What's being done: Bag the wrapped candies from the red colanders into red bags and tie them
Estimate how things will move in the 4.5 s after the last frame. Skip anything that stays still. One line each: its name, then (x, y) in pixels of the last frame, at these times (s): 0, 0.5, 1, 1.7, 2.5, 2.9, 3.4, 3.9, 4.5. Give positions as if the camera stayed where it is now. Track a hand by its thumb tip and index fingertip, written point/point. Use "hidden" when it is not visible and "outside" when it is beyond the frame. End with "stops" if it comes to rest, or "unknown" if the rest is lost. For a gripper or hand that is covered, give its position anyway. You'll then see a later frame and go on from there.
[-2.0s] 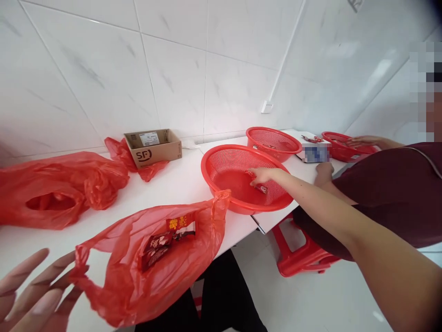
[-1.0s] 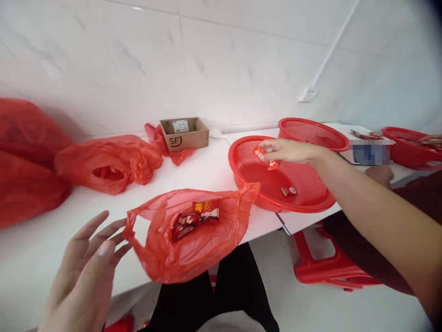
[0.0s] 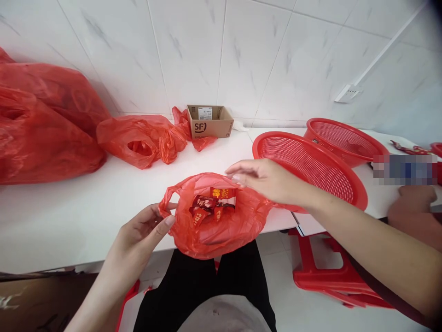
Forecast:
red plastic bag: (215, 218) (216, 220) (215, 218) (214, 209) (208, 133) (209, 139) (216, 130) (203, 149) (215, 146)
red and gold wrapped candy: hidden hidden (267, 167) (225, 209) hidden hidden hidden hidden hidden
left hand: (173, 217)/(175, 209) (173, 221)/(175, 218) (171, 218)/(173, 213) (161, 190)/(166, 185) (159, 55)/(164, 55) (160, 62)/(165, 69) (179, 71)/(182, 77) (224, 84)/(220, 109) (209, 125)/(209, 126)
right hand: (236, 177)/(226, 174) (303, 201)/(305, 196) (277, 160)/(274, 151) (287, 183)/(282, 184) (272, 94)/(267, 87) (262, 88)/(264, 83) (255, 77)/(247, 81) (219, 81)/(207, 64) (221, 94)/(209, 92)

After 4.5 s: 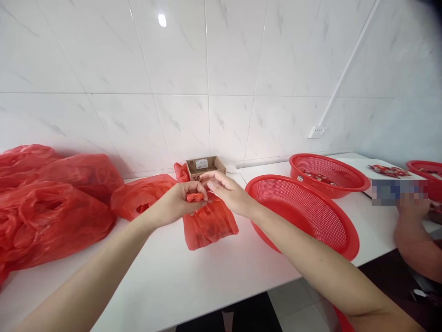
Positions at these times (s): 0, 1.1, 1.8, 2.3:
red plastic bag: (209, 221) (208, 226) (225, 260) (214, 254)
left hand: (204, 203)/(203, 204) (160, 219)/(158, 242) (218, 242)/(223, 242) (188, 239)/(192, 241)
right hand: (209, 183)/(201, 181) (239, 187)/(240, 196) (236, 246)/(235, 229) (236, 225)/(232, 219)

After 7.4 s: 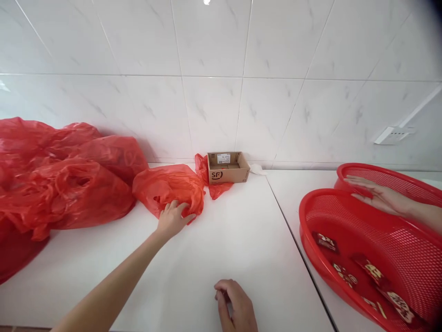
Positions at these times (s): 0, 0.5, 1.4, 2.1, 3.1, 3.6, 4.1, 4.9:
red plastic bag: (188, 198) (216, 262) (223, 259) (221, 261) (231, 253) (210, 258) (213, 251) (218, 262)
left hand: (191, 210)/(187, 204) (210, 274)/(217, 276) (194, 265)/(188, 255) (193, 267)/(204, 250) (210, 253)/(211, 261) (183, 227)/(182, 228) (177, 229)/(178, 222) (195, 294)/(202, 311)
right hand: (221, 293)/(214, 294) (230, 266)/(228, 263) (265, 257)/(260, 249) (285, 260)/(267, 249) (224, 272)/(215, 258) (219, 293)/(214, 278) (251, 259)/(245, 239) (245, 248)/(243, 236)

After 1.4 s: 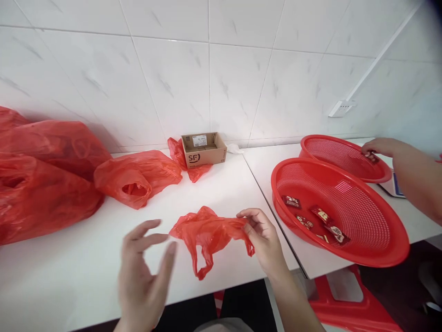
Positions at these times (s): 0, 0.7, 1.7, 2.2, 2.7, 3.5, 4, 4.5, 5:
red plastic bag: (207, 232) (206, 235) (214, 226) (195, 235) (198, 229) (204, 237) (209, 246) (220, 256) (219, 250)
left hand: (177, 243)/(170, 235) (179, 246)/(188, 229) (193, 229)/(196, 236) (162, 211)/(162, 213) (157, 215)/(157, 210) (184, 268)/(193, 280) (184, 249)/(187, 239) (193, 251)/(189, 231) (195, 251)/(188, 229)
right hand: (243, 221)/(239, 217) (259, 220)/(244, 215) (209, 243)/(199, 234) (206, 260)/(200, 250) (233, 228)/(226, 213) (228, 220)/(225, 211) (237, 244)/(227, 224) (292, 207)/(286, 192) (300, 185)/(298, 187)

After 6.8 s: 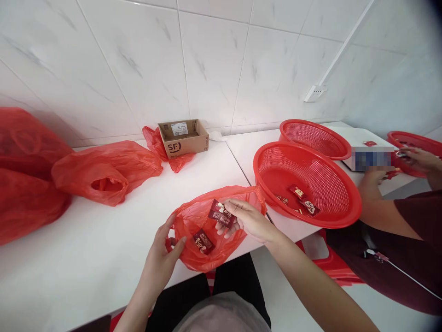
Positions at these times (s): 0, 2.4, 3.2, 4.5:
red candy packet with gold circles: (283, 200) (260, 174) (199, 211) (199, 211)
red candy packet with yellow figure: (298, 192) hidden (296, 193) (211, 209)
dark red candy packet with white heart: (310, 207) hidden hidden (210, 214)
left hand: (185, 233)/(175, 213) (183, 234)/(166, 213) stops
right hand: (225, 204)/(220, 217) (275, 177)/(273, 174) (294, 207)/(291, 189) (209, 215)/(205, 205)

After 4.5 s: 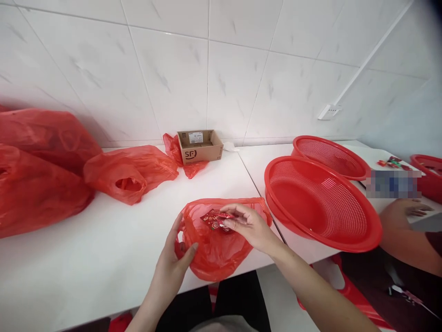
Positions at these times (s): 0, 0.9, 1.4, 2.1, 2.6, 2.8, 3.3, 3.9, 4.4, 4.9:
red plastic bag: (220, 238) (217, 241) (218, 236) (219, 236) (219, 238) (218, 235) (218, 236) (212, 236) (200, 219) (217, 200)
red candy packet with yellow figure: (227, 217) (228, 219) (203, 234) (203, 234) (203, 234) (203, 234) (203, 234) (203, 234) hidden hidden
dark red candy packet with white heart: (225, 222) (225, 238) (224, 237) (229, 238) (229, 238) (229, 238) (229, 238) (229, 238) hidden hidden
small red and white candy: hidden hidden hidden hidden hidden hidden (282, 199) (205, 240) hidden hidden
left hand: (197, 238)/(181, 214) (195, 240)/(179, 216) (194, 240)/(178, 216) (196, 242)/(180, 217) (194, 244)/(178, 219) (196, 243)/(178, 217) (197, 241)/(179, 217) (191, 244)/(169, 219) (136, 195)/(133, 200) (153, 142)/(146, 155)
right hand: (225, 223)/(221, 213) (233, 233)/(223, 212) (232, 243)/(226, 235) (291, 201)/(292, 200) unknown

